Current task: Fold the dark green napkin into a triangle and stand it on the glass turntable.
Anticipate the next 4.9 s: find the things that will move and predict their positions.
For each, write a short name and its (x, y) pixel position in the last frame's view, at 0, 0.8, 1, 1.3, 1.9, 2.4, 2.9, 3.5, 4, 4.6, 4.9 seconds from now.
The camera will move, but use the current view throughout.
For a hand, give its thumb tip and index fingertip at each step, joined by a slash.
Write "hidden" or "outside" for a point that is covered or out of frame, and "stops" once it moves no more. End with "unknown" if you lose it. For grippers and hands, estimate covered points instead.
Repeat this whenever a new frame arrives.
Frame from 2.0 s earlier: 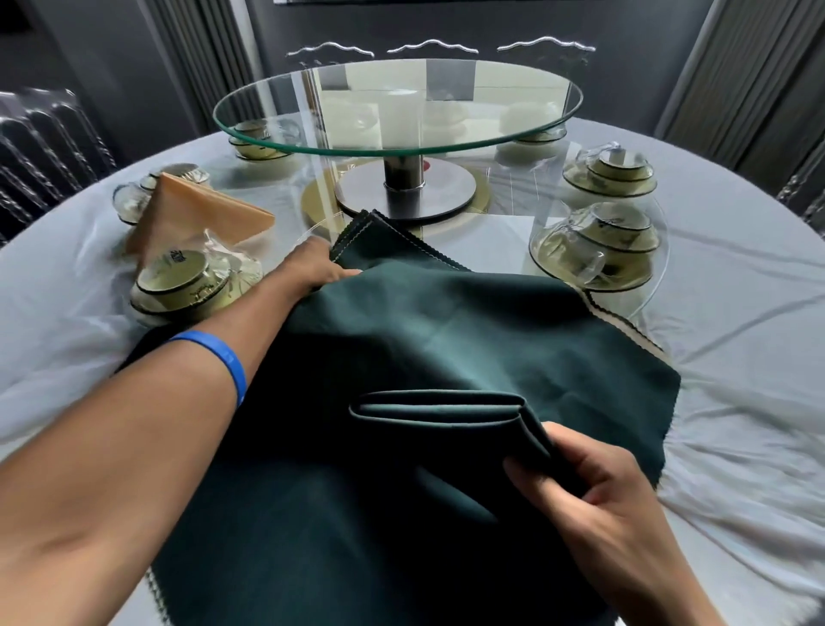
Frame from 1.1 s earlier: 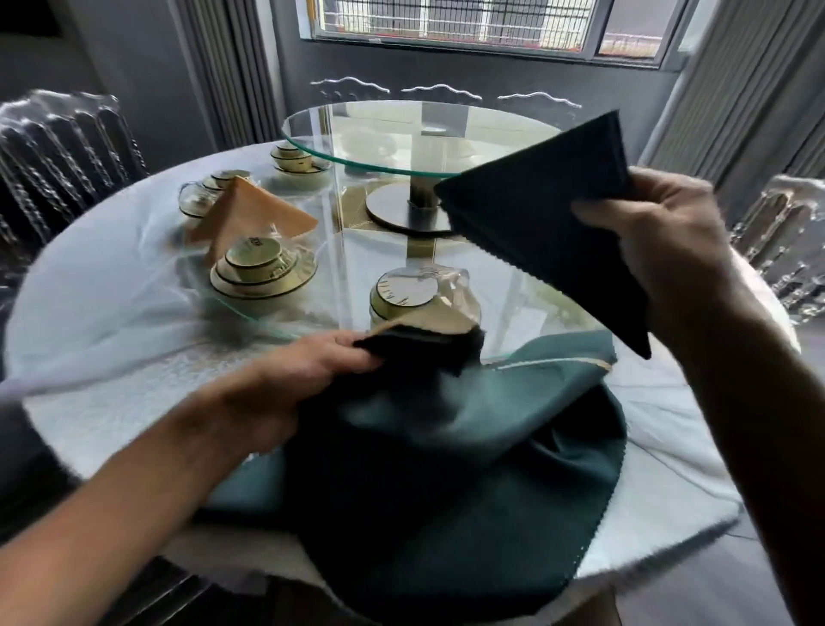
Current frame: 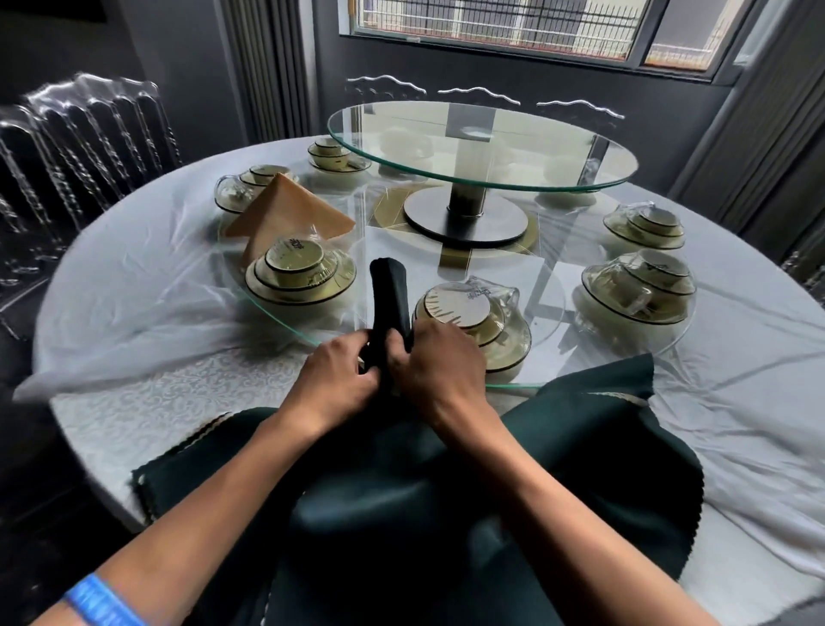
dark green napkin: (389, 307) (389, 286) (386, 286) (384, 286) (291, 211) stops
dark green napkin: (412, 510) (412, 510) (412, 510) (412, 510) (412, 510) (412, 510) (412, 510) (412, 510) (412, 510) (449, 518) (501, 391)
stack of beige and green napkins: (412, 516) (412, 516) (412, 516) (412, 516) (412, 516) (412, 516) (412, 516) (412, 516) (412, 516) (443, 520) (488, 393)
left hand: (385, 364)/(384, 353) (341, 326)/(341, 321) (342, 327)/(346, 314) (336, 329)/(330, 295) (417, 398)/(424, 389) (484, 373)/(497, 361) (410, 371)/(423, 344) (366, 366)/(377, 337) (386, 593)/(323, 468) (394, 555)/(386, 526) (408, 332)/(420, 306)
right hand: (392, 334)/(414, 349) (394, 348)/(410, 358) (396, 350)/(408, 356) (405, 351)/(422, 368) (577, 348)/(587, 365) (544, 356)/(552, 377) (508, 392)/(513, 400) (512, 443)/(550, 429) (529, 459)/(543, 445) (616, 531)/(596, 501) (706, 358)/(700, 338)

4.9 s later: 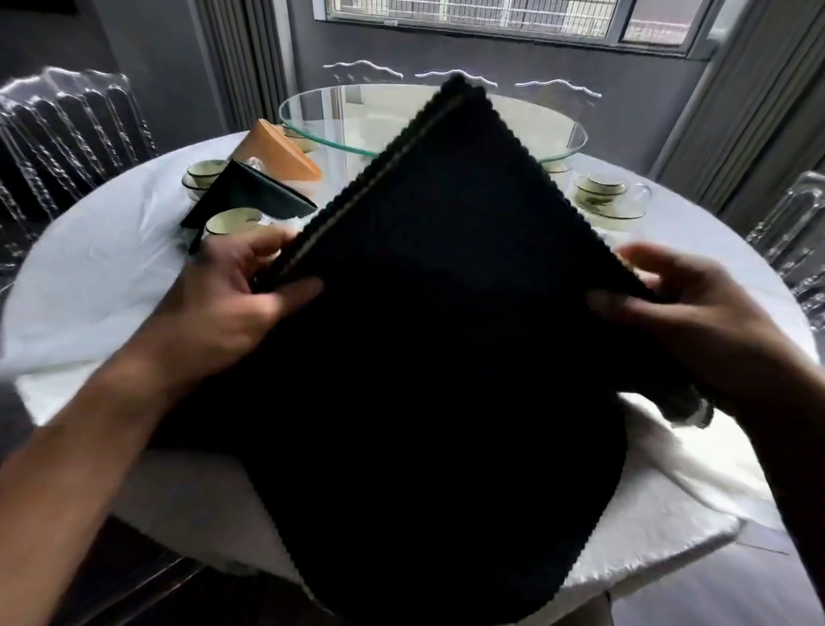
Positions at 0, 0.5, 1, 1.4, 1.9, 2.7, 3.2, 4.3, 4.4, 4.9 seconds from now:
dark green napkin: (438, 355) (430, 385) (414, 390) (417, 365) (418, 401) (435, 447) (432, 437) (438, 417) stops
stack of beige and green napkins: (438, 361) (436, 360) (415, 380) (288, 319) stops
left hand: (327, 294)/(336, 269) (384, 203)/(369, 196) (409, 270)/(412, 255) (380, 465)/(384, 444) (362, 479)/(362, 469) (368, 440)/(357, 454) (319, 484)/(377, 430) (388, 308)/(373, 321) (387, 307)/(375, 319) (393, 300)/(391, 297)
right hand: (594, 306)/(590, 289) (523, 197)/(541, 209) (466, 266)/(461, 253) (448, 457)/(435, 434) (470, 564)/(451, 492) (563, 469)/(573, 485) (533, 460)/(526, 439) (486, 301)/(497, 317) (485, 297)/(496, 313) (494, 294)/(515, 297)

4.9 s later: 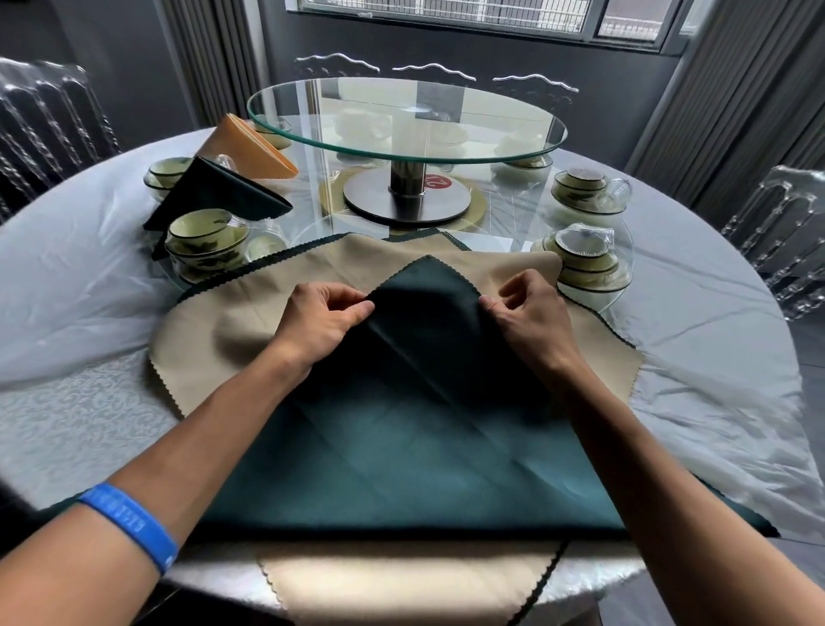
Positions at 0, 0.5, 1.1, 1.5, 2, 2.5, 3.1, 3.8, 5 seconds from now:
dark green napkin: (423, 419) (422, 419) (427, 408) (407, 400) (419, 401) (420, 395) (425, 399) (424, 394) (440, 438)
left hand: (373, 304)/(370, 301) (375, 297)/(375, 307) (375, 313)/(374, 307) (428, 524)/(411, 470) (421, 530)/(414, 470) (423, 534)/(418, 467) (167, 522)/(173, 437) (76, 431)/(95, 401) (350, 309)/(343, 297)
right hand: (478, 296)/(499, 298) (478, 299)/(488, 317) (477, 275)/(485, 291) (480, 270)/(490, 278) (496, 514)/(503, 438) (482, 494)/(495, 441) (422, 512)/(449, 459) (387, 520)/(412, 463) (376, 569)/(375, 518)

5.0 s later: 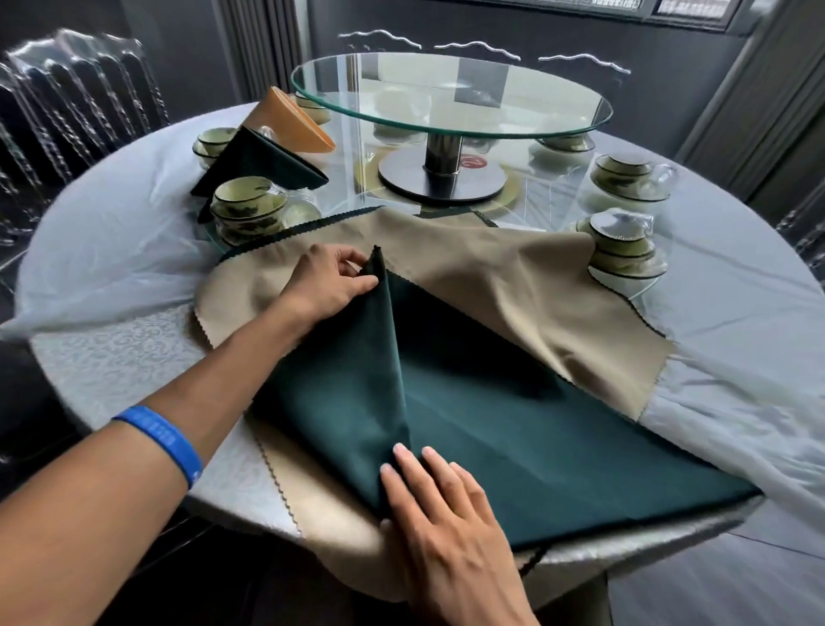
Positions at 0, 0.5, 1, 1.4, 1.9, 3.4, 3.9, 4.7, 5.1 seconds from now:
dark green napkin: (458, 407) (456, 411) (449, 411) (447, 414) (444, 420) (442, 418) (437, 406) (398, 388) (373, 433)
left hand: (378, 277)/(373, 266) (274, 364)/(269, 356) (280, 393)/(261, 376) (258, 382)/(226, 376) outside/(385, 535) (434, 540)/(398, 444) (435, 544)/(398, 448) (404, 549)/(442, 457) (330, 573)/(358, 495)
right hand: (389, 515)/(390, 472) (371, 537)/(396, 463) (377, 560)/(383, 478) (404, 611)/(406, 511) (407, 608)/(408, 508) (637, 531)/(592, 474) (714, 433)/(703, 419) (422, 287)/(408, 259) (435, 337)/(419, 291)

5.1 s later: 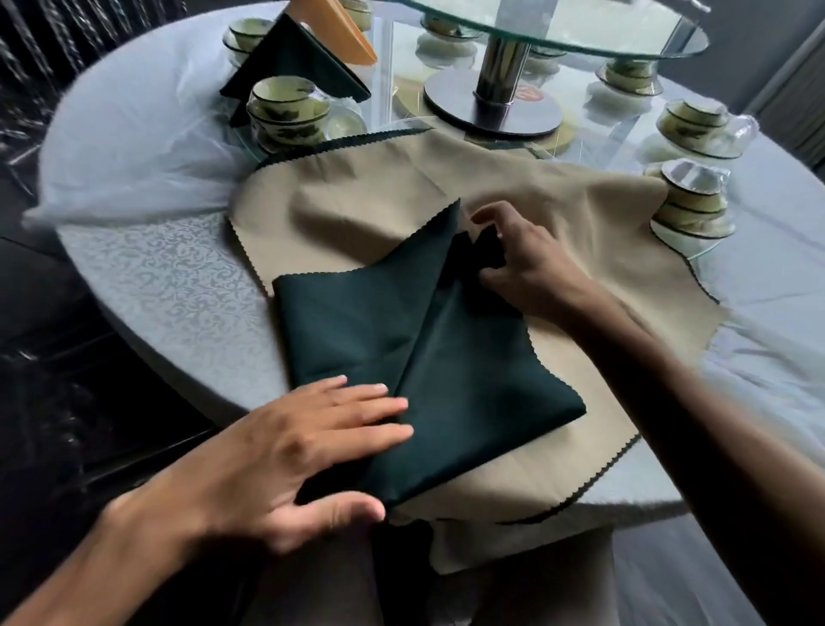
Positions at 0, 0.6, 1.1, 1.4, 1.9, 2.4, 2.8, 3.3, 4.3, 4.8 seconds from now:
dark green napkin: (419, 361) (417, 358) (412, 362) (400, 364) (403, 359) (408, 363) (413, 356) (476, 401) (462, 419) (460, 435)
left hand: (379, 486)/(403, 419) (380, 473)/(399, 395) (308, 468)/(394, 415) (312, 469)/(402, 423) (314, 466)/(406, 428) (341, 454)/(386, 416) (380, 440)/(420, 405) (491, 276)/(495, 281) (485, 294)/(481, 281) (437, 375)/(446, 329)
right hand: (486, 273)/(474, 222) (468, 262)/(475, 220) (466, 267)/(469, 220) (450, 316)/(448, 276) (492, 411)/(502, 353) (434, 476)/(433, 406) (510, 429)/(477, 402) (579, 353)/(556, 331) (494, 285)/(498, 290) (476, 360)/(481, 311)

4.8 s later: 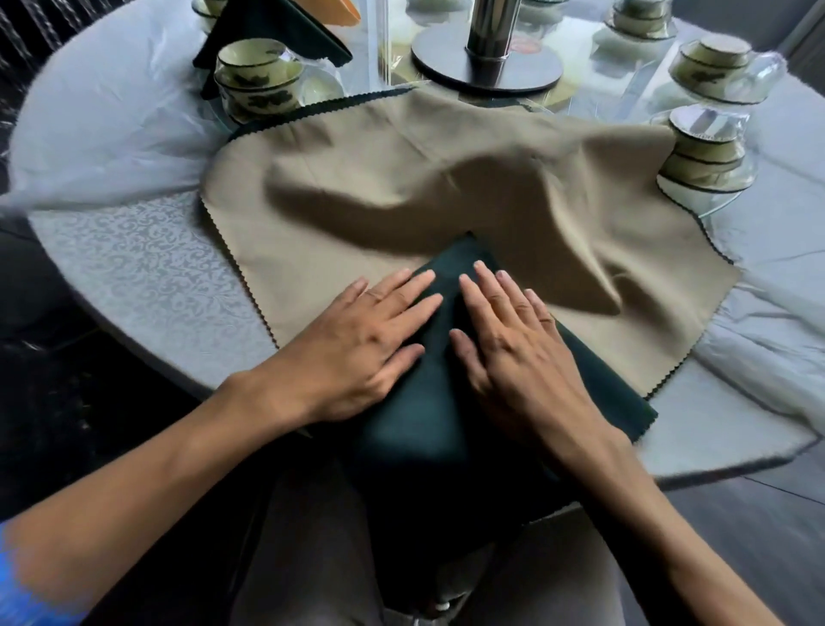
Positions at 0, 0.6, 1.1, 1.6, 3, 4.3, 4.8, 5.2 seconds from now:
dark green napkin: (445, 413) (450, 402) (478, 340) (495, 379) (493, 405) (499, 362) (494, 358) (487, 360)
left hand: (418, 351)/(430, 303) (378, 313)/(390, 285) (444, 250)/(448, 241) (453, 310)/(459, 297) (499, 332)/(471, 345) (500, 426)/(491, 349) (477, 379)/(481, 311) (363, 300)/(355, 263)
right hand: (458, 333)/(467, 282) (547, 334)/(556, 296) (536, 256)/(541, 251) (606, 352)/(616, 334) (511, 319)/(529, 342) (565, 350)/(550, 298) (480, 419)/(473, 361) (476, 420)/(475, 369)

